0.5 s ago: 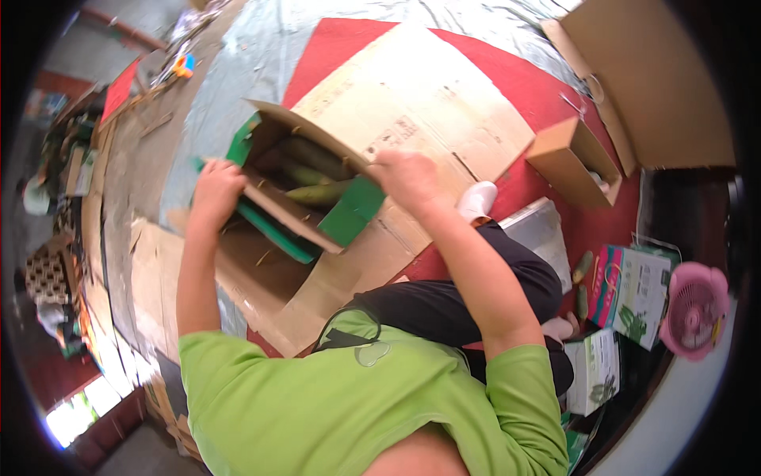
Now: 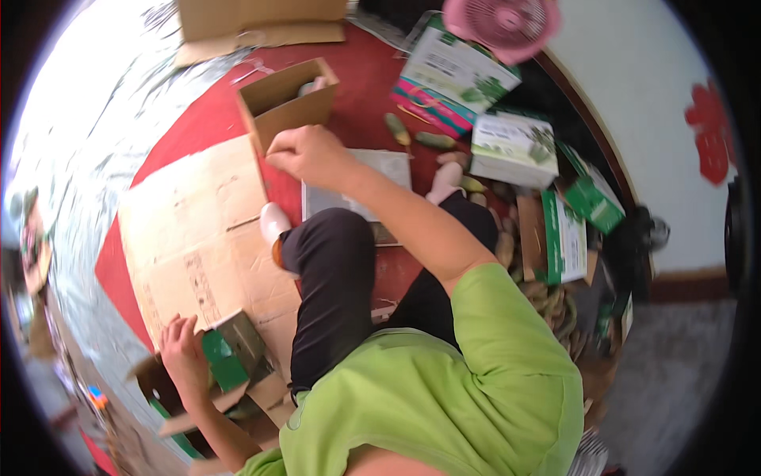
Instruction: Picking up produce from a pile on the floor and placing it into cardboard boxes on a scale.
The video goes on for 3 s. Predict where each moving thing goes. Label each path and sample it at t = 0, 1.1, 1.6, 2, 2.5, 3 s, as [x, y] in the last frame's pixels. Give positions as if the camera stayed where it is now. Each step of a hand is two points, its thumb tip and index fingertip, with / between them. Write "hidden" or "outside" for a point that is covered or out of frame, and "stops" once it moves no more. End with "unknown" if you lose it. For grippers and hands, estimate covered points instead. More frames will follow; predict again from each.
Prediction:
empty green and white cardboard box: [556, 237] [564, 238] [563, 238] [569, 258] [571, 291] [590, 230]
left hand: [196, 333]/[191, 320] [403, 211]/[411, 202] [375, 209]/[382, 200] [381, 208]/[387, 200] [382, 207]/[388, 200] [377, 209]/[380, 199]
right hand: [274, 160]/[276, 157] [543, 263]/[534, 262] [554, 257]/[551, 255] [592, 268]/[588, 271] [617, 289]/[614, 293] [637, 211]/[633, 208]

